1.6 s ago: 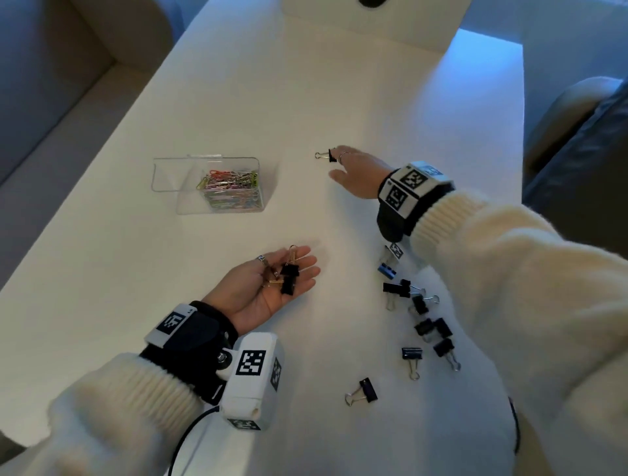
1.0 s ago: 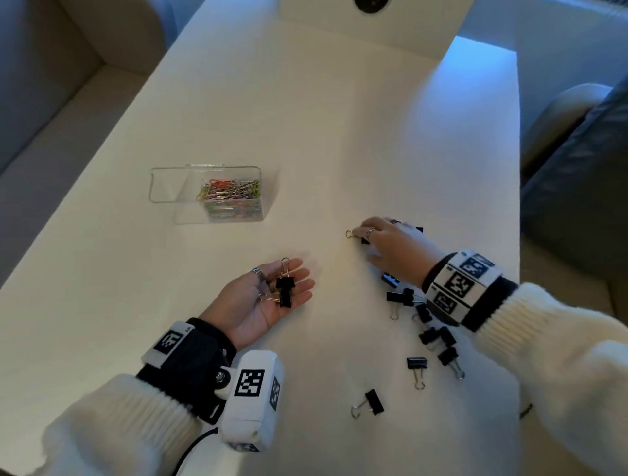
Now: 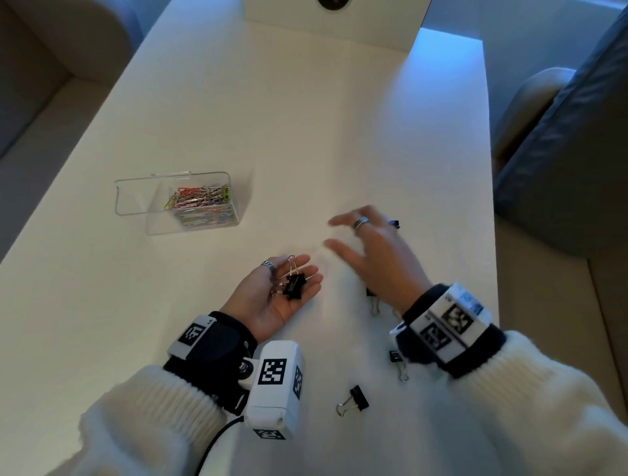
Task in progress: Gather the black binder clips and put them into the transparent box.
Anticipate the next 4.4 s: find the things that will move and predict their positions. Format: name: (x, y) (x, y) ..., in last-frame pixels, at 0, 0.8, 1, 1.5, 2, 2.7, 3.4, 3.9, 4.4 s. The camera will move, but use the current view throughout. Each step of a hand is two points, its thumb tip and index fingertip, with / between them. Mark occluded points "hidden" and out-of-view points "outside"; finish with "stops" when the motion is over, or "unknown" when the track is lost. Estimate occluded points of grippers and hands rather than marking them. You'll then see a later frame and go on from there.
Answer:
bunch of black binder clips: (292, 288) (305, 285) (306, 281) (277, 278) (166, 232) (151, 200) (151, 210) stops
black binder clip: (297, 282) (310, 278) (312, 275) (276, 273) (153, 224) hidden hidden hidden hidden
black binder clip: (394, 225) (399, 234) (365, 235) (275, 264) (140, 217) hidden hidden hidden hidden
black binder clip: (428, 327) (428, 327) (428, 327) (428, 327) (428, 327) (428, 327) (428, 327) (428, 327) (425, 345)
black binder clip: (431, 346) (431, 346) (431, 346) (431, 346) (431, 346) (431, 346) (431, 346) (431, 346) (438, 361)
black binder clip: (358, 398) (358, 398) (358, 398) (358, 398) (358, 398) (358, 398) (358, 398) (358, 398) (350, 362)
left hand: (291, 255)/(312, 261) (302, 258)/(325, 260) (303, 255)/(325, 257) (270, 249)/(293, 245) (143, 208)/(160, 197) (110, 174)/(154, 187) (193, 219)/(206, 220) (358, 419)/(380, 375) (361, 369)/(371, 345)
right hand: (325, 239)/(329, 221) (391, 242)/(387, 227) (356, 247)/(348, 233) (276, 269)/(263, 249) (201, 210)/(194, 150) (192, 201)/(183, 161) (319, 195)/(322, 189) (404, 356)/(412, 320) (416, 351)/(416, 337)

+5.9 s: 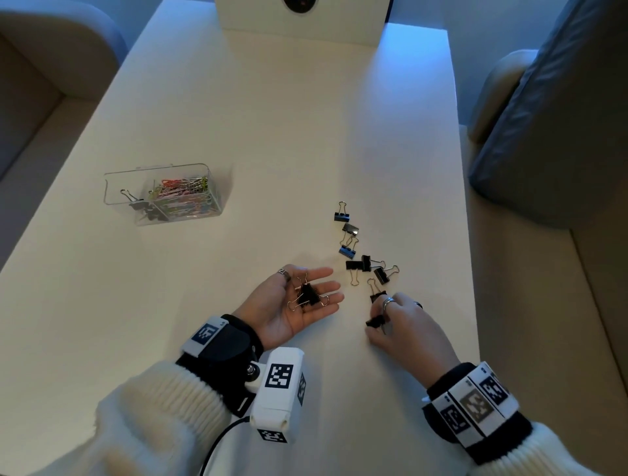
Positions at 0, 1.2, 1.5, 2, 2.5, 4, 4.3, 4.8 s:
black binder clip: (350, 229) (350, 229) (350, 229) (350, 229) (350, 229) hidden hidden (319, 276)
black binder clip: (382, 276) (382, 276) (382, 276) (382, 276) (382, 276) (382, 276) (385, 293) (393, 301)
black binder clip: (309, 292) (110, 198) hidden hidden hidden hidden hidden hidden
black binder clip: (311, 297) (108, 196) hidden hidden hidden hidden hidden hidden
black binder clip: (377, 320) (123, 192) hidden hidden hidden hidden hidden hidden
black binder clip: (305, 296) (105, 204) hidden hidden hidden hidden hidden hidden
left hand: (308, 270)/(333, 275) (106, 178)/(123, 175) (96, 170)/(137, 188) (114, 184)/(126, 167) (133, 214)/(146, 185) (355, 272)/(357, 247) (352, 266)/(354, 243) (325, 260)/(331, 247)
right hand: (365, 322)/(371, 311) (179, 195)/(172, 155) (180, 193)/(171, 155) (177, 191)/(178, 156) (182, 192)/(179, 159) (384, 305)/(381, 275) (375, 303)/(378, 286) (377, 310)/(382, 295)

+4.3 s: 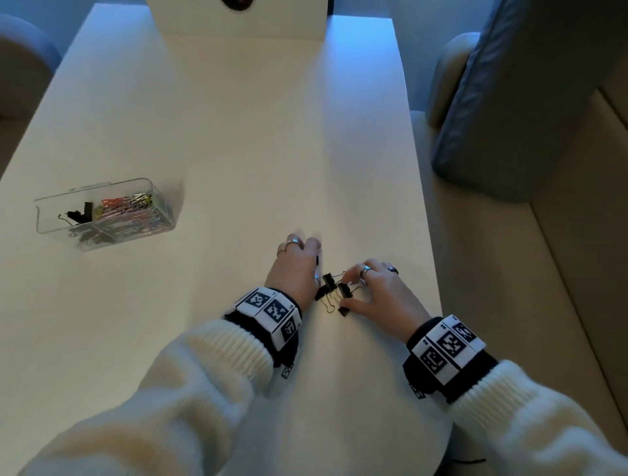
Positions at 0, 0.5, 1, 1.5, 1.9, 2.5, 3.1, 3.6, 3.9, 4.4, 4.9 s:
black binder clip: (308, 263) (308, 263) (308, 263) (308, 263) (308, 263) (308, 263) (308, 263) (308, 263) (308, 263) (319, 273) hidden
black binder clip: hidden (282, 280) (285, 295) (264, 292) (265, 290) (124, 272) (57, 214) hidden hidden hidden hidden
black binder clip: (286, 304) (286, 304) (286, 304) (286, 304) (286, 304) (286, 304) (286, 304) (286, 304) (286, 304) (285, 286) (284, 266)
black binder clip: (329, 281) (329, 281) (330, 282) (332, 284) (271, 279) (122, 269) (51, 208) hidden hidden hidden hidden
black binder clip: (345, 290) (353, 296) (312, 279) (262, 281) (263, 282) (113, 269) (42, 213) hidden hidden hidden hidden
left hand: (314, 265)/(315, 242) (285, 263)/(290, 249) (289, 265)/(315, 275) (267, 266)/(288, 270) (260, 263)/(291, 268) (123, 245)/(129, 242) (4, 200)/(54, 207) (9, 192)/(16, 176) (181, 226)/(195, 219) (287, 303)/(305, 284) (279, 275)/(286, 266)
right hand: (339, 300)/(341, 282) (342, 307)/(345, 292) (301, 293)/(304, 273) (331, 291)/(326, 272) (267, 292)/(271, 269) (178, 226)/(178, 193) (121, 216)/(115, 179) (123, 191)/(139, 149) (250, 210)/(257, 198) (313, 280)/(310, 270) (308, 283)/(300, 276)

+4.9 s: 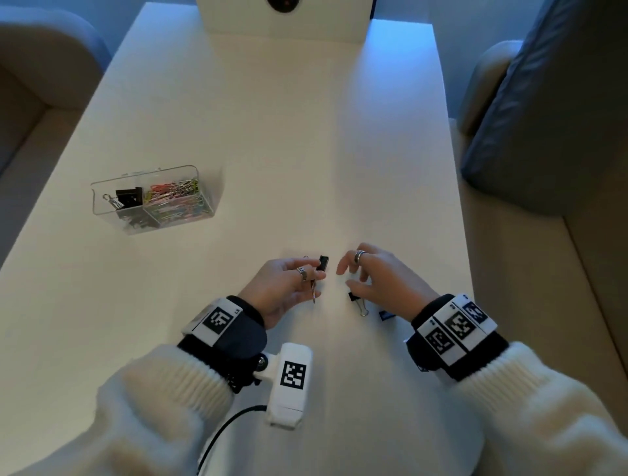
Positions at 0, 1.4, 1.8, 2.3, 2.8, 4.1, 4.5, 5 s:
black binder clip: hidden (299, 275) (298, 286) (307, 302) (299, 289) (134, 235) (86, 210) hidden
black binder clip: (323, 263) (303, 281) (302, 292) (312, 303) (303, 293) (144, 237) (97, 211) hidden
black binder clip: (354, 296) (354, 296) (354, 296) (354, 296) (360, 291) (106, 257) (61, 226) hidden
black binder clip: (387, 315) (396, 318) (391, 314) (302, 309) (286, 300) (120, 247) (75, 216) hidden
left hand: (319, 271)/(325, 263) (295, 262)/(316, 263) (294, 273)/(315, 275) (307, 275)/(335, 285) (289, 270)/(315, 276) (121, 228)/(139, 214) (74, 200)/(86, 192) (53, 187)/(97, 192)
right hand: (345, 281)/(337, 274) (384, 317)/(378, 310) (385, 316)/(373, 303) (308, 286)/(309, 270) (351, 296)/(352, 290) (152, 199)/(149, 148) (152, 205)/(141, 168) (156, 204)/(141, 170)

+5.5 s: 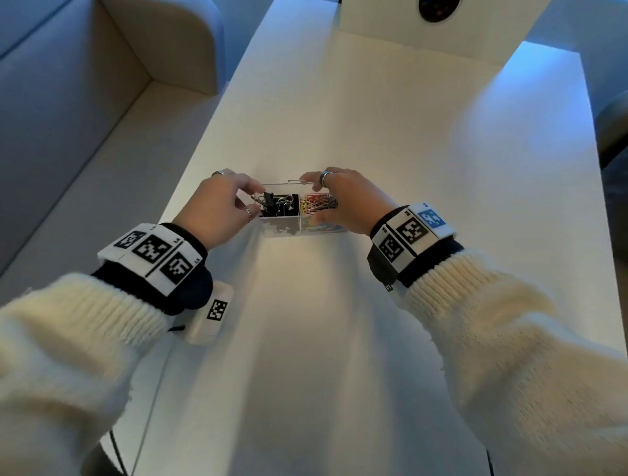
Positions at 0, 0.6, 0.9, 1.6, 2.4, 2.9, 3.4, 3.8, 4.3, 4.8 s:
left hand: (255, 203)/(265, 190) (262, 197)/(264, 199) (272, 196)/(271, 184) (273, 203)/(274, 193) (268, 199)/(282, 195) (281, 223)/(278, 191) (279, 218)/(273, 199) (285, 198)/(277, 202) (279, 190)/(271, 188) (274, 200)/(282, 198)

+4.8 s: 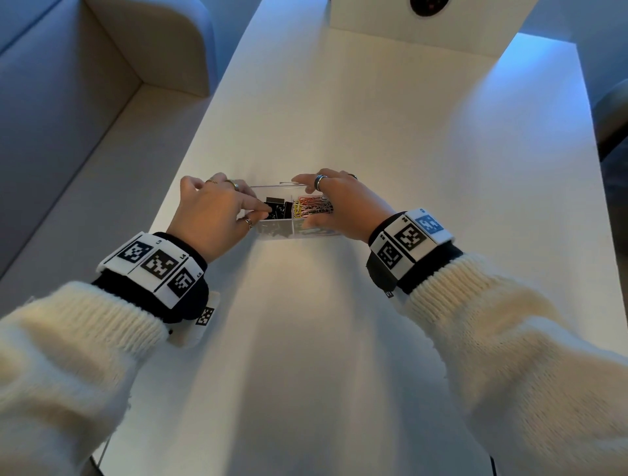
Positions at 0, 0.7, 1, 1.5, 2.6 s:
transparent plastic box: (292, 211) (292, 210) (292, 211) (292, 211) (408, 223)
left hand: (265, 205)/(274, 202) (260, 227)/(254, 204) (280, 233)/(283, 200) (270, 230)/(268, 213) (368, 230)/(371, 187)
right hand: (306, 218)/(293, 180) (307, 217)/(294, 179) (306, 217)/(293, 179) (306, 217)/(293, 179) (430, 238)/(435, 195)

